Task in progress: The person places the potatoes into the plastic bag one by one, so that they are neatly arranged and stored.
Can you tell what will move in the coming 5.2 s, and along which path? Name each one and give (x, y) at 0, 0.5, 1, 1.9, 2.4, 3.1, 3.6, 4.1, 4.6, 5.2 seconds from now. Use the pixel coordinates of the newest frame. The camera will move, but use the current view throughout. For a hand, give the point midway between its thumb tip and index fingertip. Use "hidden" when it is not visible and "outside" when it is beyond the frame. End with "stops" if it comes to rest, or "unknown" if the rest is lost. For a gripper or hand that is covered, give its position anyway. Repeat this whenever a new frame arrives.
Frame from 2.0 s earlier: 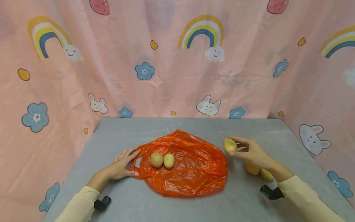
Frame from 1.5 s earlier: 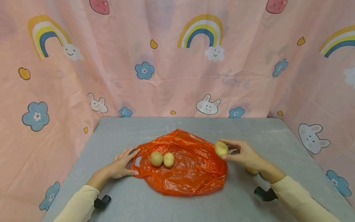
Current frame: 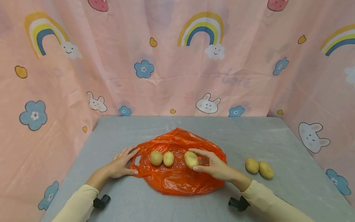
yellow potato: (191, 160) (183, 161) (182, 161) stops
right hand: (195, 158) (186, 159) (185, 158) (184, 157) (184, 156) (183, 157) (183, 158) (184, 158) (189, 151) (195, 149)

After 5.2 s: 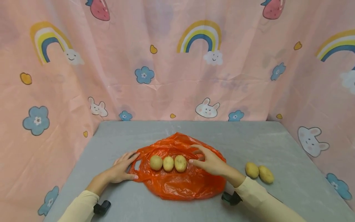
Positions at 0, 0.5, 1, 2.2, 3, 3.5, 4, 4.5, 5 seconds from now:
right hand: (194, 153) (199, 151) (208, 150) (243, 153) (253, 165) stops

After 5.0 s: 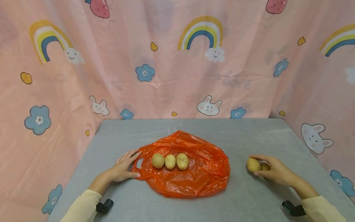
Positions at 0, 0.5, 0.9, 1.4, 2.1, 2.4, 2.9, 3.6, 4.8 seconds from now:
yellow potato: (253, 165) (251, 161) (248, 159) (242, 159) (235, 159) (230, 160) (223, 159) (211, 162) (199, 162)
right hand: (254, 164) (252, 161) (249, 159) (244, 159) (236, 159) (232, 159) (225, 159) (213, 162) (202, 160)

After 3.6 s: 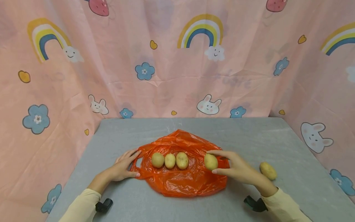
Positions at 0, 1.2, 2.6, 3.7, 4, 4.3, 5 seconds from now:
yellow potato: (211, 162) (199, 161) (194, 160) stops
right hand: (213, 161) (201, 160) (197, 158) (198, 157) (202, 156) (211, 155) (234, 154)

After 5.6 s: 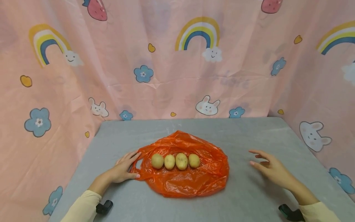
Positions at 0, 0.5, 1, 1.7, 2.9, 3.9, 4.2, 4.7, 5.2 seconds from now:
yellow potato: (267, 170) (267, 170) (267, 170) (267, 170) (261, 163) (247, 158) (242, 156) (235, 154) (228, 153)
right hand: (252, 155) (264, 154) (267, 165) (267, 168) (263, 161) (248, 156) (244, 155) (238, 152) (231, 152)

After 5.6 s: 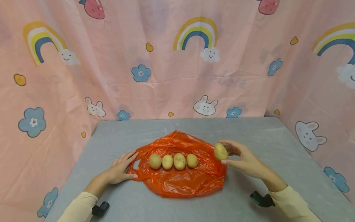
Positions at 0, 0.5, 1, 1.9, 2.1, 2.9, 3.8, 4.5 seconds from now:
yellow potato: (221, 152) (209, 154) (203, 155) (203, 158) (203, 159) (203, 161) stops
right hand: (223, 151) (212, 152) (206, 154) (206, 157) stops

